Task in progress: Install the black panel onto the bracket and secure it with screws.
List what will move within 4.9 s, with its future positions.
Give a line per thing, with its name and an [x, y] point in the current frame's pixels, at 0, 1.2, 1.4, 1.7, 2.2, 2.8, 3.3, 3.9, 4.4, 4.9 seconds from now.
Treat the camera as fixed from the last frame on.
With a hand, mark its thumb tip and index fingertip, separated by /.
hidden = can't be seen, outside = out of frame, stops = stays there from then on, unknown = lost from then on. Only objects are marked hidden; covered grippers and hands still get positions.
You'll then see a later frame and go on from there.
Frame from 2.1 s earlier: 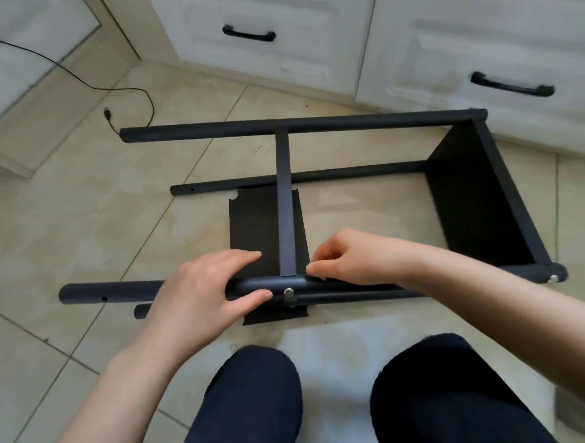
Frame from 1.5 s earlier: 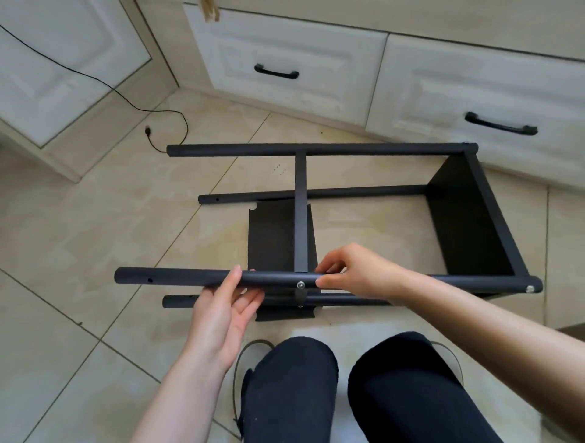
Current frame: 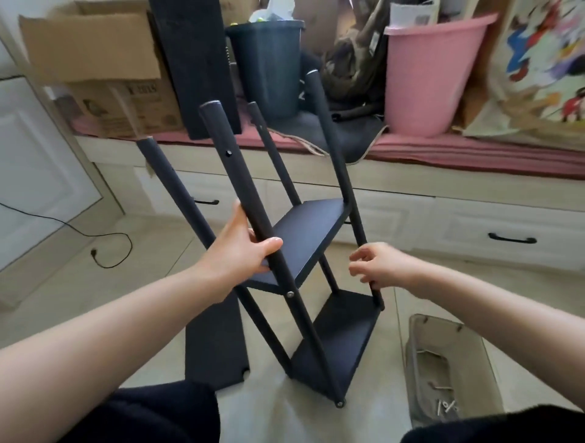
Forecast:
black shelf rack with four poles: [297, 242] [330, 254] [333, 259] [336, 262] [332, 259] [333, 259] [335, 258] [343, 255] stops
left hand: [280, 236]/[263, 210] [241, 235]/[237, 203] [241, 228]/[237, 216] [296, 281]/[290, 282] [347, 297]/[384, 261] [357, 290]/[373, 257] [406, 320]/[380, 260] [413, 308]/[380, 264] [401, 308]/[379, 269] [402, 309]/[380, 269]
right hand: [347, 264]/[347, 261] [413, 261]/[415, 254] [414, 274]/[413, 273] [410, 276]/[413, 271] [415, 287]/[411, 279] [409, 272]/[415, 270] [408, 270]/[401, 254] [460, 361]/[455, 357] [450, 382]/[440, 379] [446, 378]/[438, 377]

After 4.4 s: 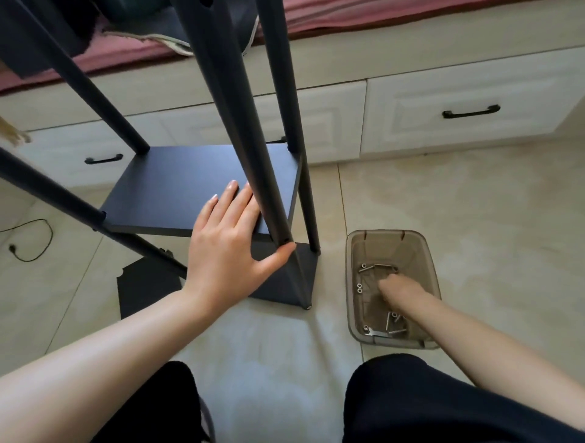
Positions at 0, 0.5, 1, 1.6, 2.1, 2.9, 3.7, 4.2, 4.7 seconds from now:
black shelf rack with four poles: [201, 190] [201, 189] [194, 191] [167, 191] [187, 194] [185, 193] [188, 192] [195, 194] [193, 195]
silver screw: hidden hidden [352, 271] [304, 253] [292, 251] [289, 246] [290, 249] stops
left hand: [288, 240]/[262, 195] [289, 241]/[262, 194] [292, 243]/[266, 194] [266, 235]/[262, 227] [257, 230]/[261, 231] [266, 225]/[278, 226] [269, 231]/[285, 234] [270, 230]/[283, 233] [272, 230]/[279, 234]
right hand: [396, 291]/[388, 290] [394, 288]/[388, 287] [358, 276]/[361, 278] [306, 263]/[310, 272] [298, 259]/[300, 268] [289, 250]/[292, 260] [278, 263]/[289, 237] [289, 268]/[289, 238] [288, 267]/[297, 244]

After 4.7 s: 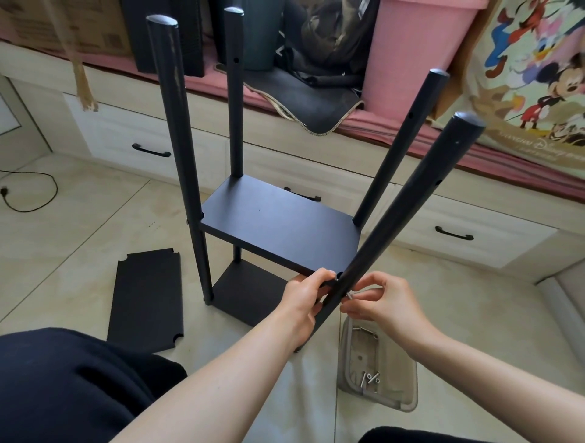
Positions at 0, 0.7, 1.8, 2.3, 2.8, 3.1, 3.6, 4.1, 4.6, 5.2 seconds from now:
black shelf rack with four poles: [279, 227] [278, 226] [279, 226] [276, 224] [274, 224] [273, 221] [270, 218] [274, 221] [290, 228] [306, 231]
left hand: [334, 275]/[335, 280] [336, 273]/[338, 277] [337, 275]/[339, 277] [331, 273]/[329, 274] [303, 302]/[306, 276] [337, 289]/[333, 249] [338, 284]/[338, 246] [332, 291]/[323, 257] [329, 288]/[321, 259] [330, 286]/[327, 254]
right hand: [343, 307]/[352, 292] [344, 300]/[353, 304] [351, 300]/[351, 294] [339, 291]/[343, 264] [334, 294]/[351, 239] [335, 293]/[351, 253] [330, 259]/[327, 268] [342, 270]/[335, 280] [372, 343]/[369, 344] [351, 346]/[350, 346]

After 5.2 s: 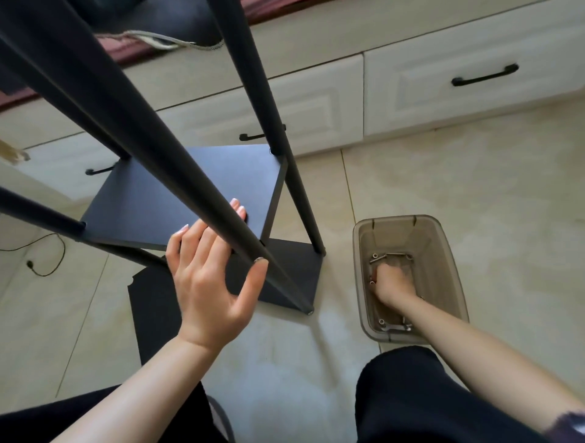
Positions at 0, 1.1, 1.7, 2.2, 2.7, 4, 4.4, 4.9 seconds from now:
black shelf rack with four poles: [183, 196] [162, 202] [160, 200] [55, 202] [6, 235] [43, 310] [44, 304] [36, 302]
left hand: [258, 250]/[242, 209] [258, 260]/[250, 225] [251, 253]/[244, 207] [120, 217]/[122, 192] [18, 248]/[26, 245] [37, 345]/outside [29, 327]/[46, 267] [31, 324]/[54, 270]
right hand: [380, 280]/[380, 280] [324, 253]/[320, 250] [270, 224]/[259, 239] [172, 194]/[176, 211] [65, 202]/[75, 212] [65, 277]/[80, 285] [68, 285]/[78, 290] [70, 278]/[76, 285]

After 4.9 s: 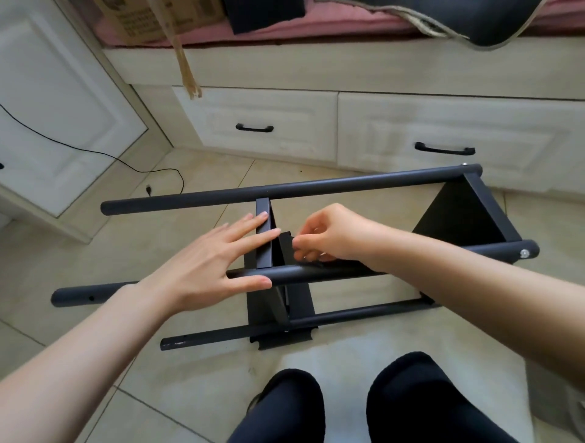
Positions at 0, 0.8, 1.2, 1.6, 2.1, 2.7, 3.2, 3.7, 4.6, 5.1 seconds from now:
right hand: [290, 240]/[292, 249] [282, 254]/[274, 252] [276, 258]/[270, 259] [271, 263]/[268, 266] [272, 267]/[272, 274] [272, 268]/[270, 275] [272, 269]/[277, 279] [271, 270]/[270, 277] [275, 267]/[271, 274] [276, 267]/[274, 274]

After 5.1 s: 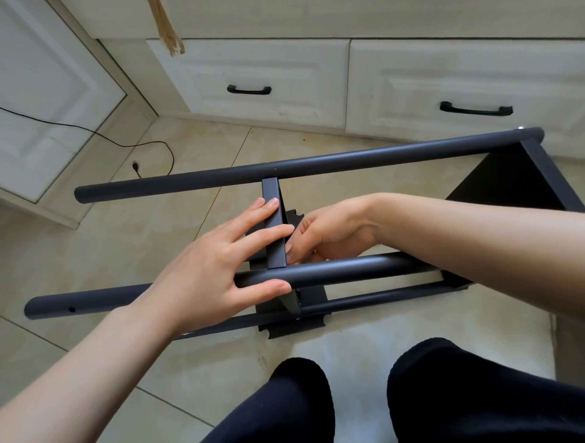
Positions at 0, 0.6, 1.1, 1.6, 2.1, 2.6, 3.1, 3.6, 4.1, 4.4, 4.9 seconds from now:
left hand: [287, 285]/[293, 224] [287, 284]/[293, 225] [288, 284]/[294, 225] [288, 284]/[293, 224] [288, 285]/[294, 224] [289, 285]/[295, 225] [289, 285]/[295, 224] [288, 285]/[294, 224] [288, 285]/[294, 223] [286, 285]/[291, 222] [279, 291]/[267, 253]
right hand: [287, 263]/[285, 273] [283, 262]/[282, 273] [286, 259]/[286, 271] [284, 262]/[287, 271] [284, 262]/[282, 271] [288, 262]/[289, 272] [288, 261]/[289, 270] [286, 264]/[288, 273] [285, 264]/[285, 274] [285, 264]/[285, 273] [313, 269]/[310, 268]

